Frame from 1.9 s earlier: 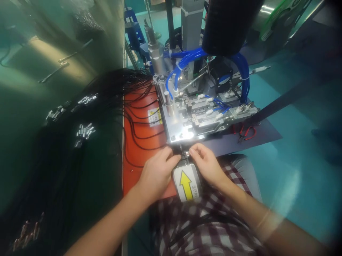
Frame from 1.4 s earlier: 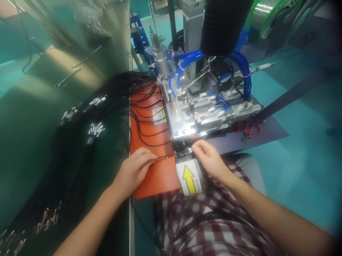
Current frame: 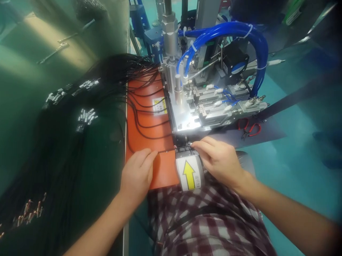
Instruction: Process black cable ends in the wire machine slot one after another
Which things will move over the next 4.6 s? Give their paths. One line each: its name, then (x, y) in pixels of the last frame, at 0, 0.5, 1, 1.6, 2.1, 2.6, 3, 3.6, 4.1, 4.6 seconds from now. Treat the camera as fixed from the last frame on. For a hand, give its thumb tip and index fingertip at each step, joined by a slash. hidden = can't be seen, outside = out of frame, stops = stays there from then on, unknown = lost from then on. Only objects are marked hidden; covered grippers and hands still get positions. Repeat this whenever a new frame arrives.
black cable with stripped end: (160, 151) (161, 151) (161, 152) (160, 151) (153, 134) (157, 134) (158, 136) (156, 135) (151, 135) (151, 135)
black cable with stripped end: hidden hidden hidden hidden hidden hidden hidden (158, 181) (135, 181) (148, 169)
left hand: (148, 160)/(156, 153) (149, 160)/(157, 153) (148, 160)/(156, 153) (146, 160)/(155, 154) (144, 136)/(152, 135) (154, 142)/(153, 137) (146, 140)/(156, 133) (145, 138)/(154, 133) (184, 185)/(187, 188) (198, 168)/(201, 177)
right hand: (201, 147)/(192, 148) (199, 148)/(194, 150) (195, 140)/(200, 151) (216, 156)/(216, 167) (218, 172)/(216, 183) (180, 215)/(186, 219) (155, 249)/(154, 240) (199, 201)/(191, 199) (203, 183)/(199, 172) (204, 165)/(206, 173)

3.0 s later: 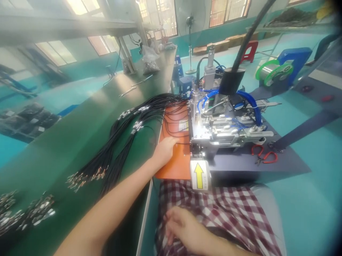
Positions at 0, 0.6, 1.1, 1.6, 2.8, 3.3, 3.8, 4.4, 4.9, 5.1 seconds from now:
black cable with stripped end: hidden (177, 164) (165, 159) (173, 155) (174, 154) (179, 150) (177, 149) (174, 150) stops
left hand: (172, 144)/(179, 142) (172, 142)/(178, 141) (193, 169)/(195, 174) (204, 162)/(205, 169) (203, 159)/(203, 162) (200, 162)/(204, 163) (205, 164)/(204, 169) (201, 157)/(202, 158) (202, 159)/(202, 160) (202, 160)/(202, 161)
right hand: (165, 226)/(164, 221) (202, 182)/(197, 181) (206, 171)/(205, 167) (208, 160)/(209, 166) (208, 160)/(208, 164) (206, 156)/(207, 160) (204, 157)/(205, 161) (210, 161)/(203, 158) (207, 159)/(208, 162) (206, 161)/(207, 165)

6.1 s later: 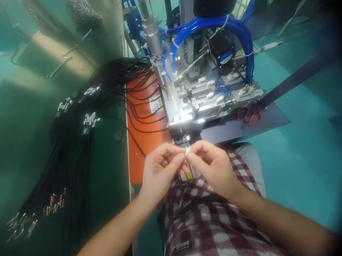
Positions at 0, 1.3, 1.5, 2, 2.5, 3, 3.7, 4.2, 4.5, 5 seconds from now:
left hand: (186, 155)/(185, 157) (189, 156)/(187, 156) (187, 155)/(185, 156) (186, 152)/(188, 159) (187, 153)/(188, 160) (186, 152)/(186, 161) (185, 145)/(184, 149) (187, 142)/(185, 147) (189, 143)/(187, 147) (188, 144)/(186, 148)
right hand: (187, 154)/(193, 160) (192, 152)/(193, 154) (188, 153)/(193, 159) (190, 156)/(195, 161) (189, 150)/(190, 156) (187, 150)/(185, 149) (195, 135)/(192, 142) (189, 139)/(192, 144) (190, 139)/(192, 144) (195, 144)/(192, 146)

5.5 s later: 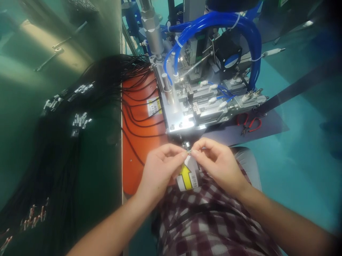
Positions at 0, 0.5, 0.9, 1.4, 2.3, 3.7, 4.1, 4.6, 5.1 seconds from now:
black cable with stripped end: (141, 162) (140, 162) (140, 160) (141, 160) (142, 160) (138, 154) (140, 156) stops
left hand: (188, 152)/(185, 158) (186, 151)/(184, 158) (186, 151)/(182, 158) (186, 153)/(183, 158) (194, 162)/(189, 166) (184, 150)/(183, 156) stops
right hand: (192, 151)/(194, 155) (188, 149)/(192, 155) (187, 151)/(189, 153) (188, 151)/(191, 155) (191, 156)/(195, 161) (191, 142)/(194, 151) (185, 151)/(189, 156) (187, 149)/(191, 157) (185, 153)/(188, 156)

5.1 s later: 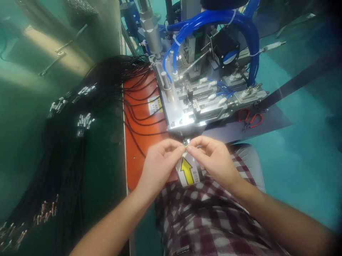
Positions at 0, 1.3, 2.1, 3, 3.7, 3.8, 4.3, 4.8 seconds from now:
black cable with stripped end: (143, 154) (143, 155) (143, 156) (146, 151) stops
left hand: (186, 147)/(185, 154) (188, 149)/(186, 156) (189, 149)/(187, 156) (180, 147)/(186, 146) (178, 148)/(185, 142) stops
right hand: (186, 149)/(189, 152) (190, 145)/(192, 151) (191, 143)/(192, 152) (192, 139)/(195, 146) (192, 137)/(194, 144) stops

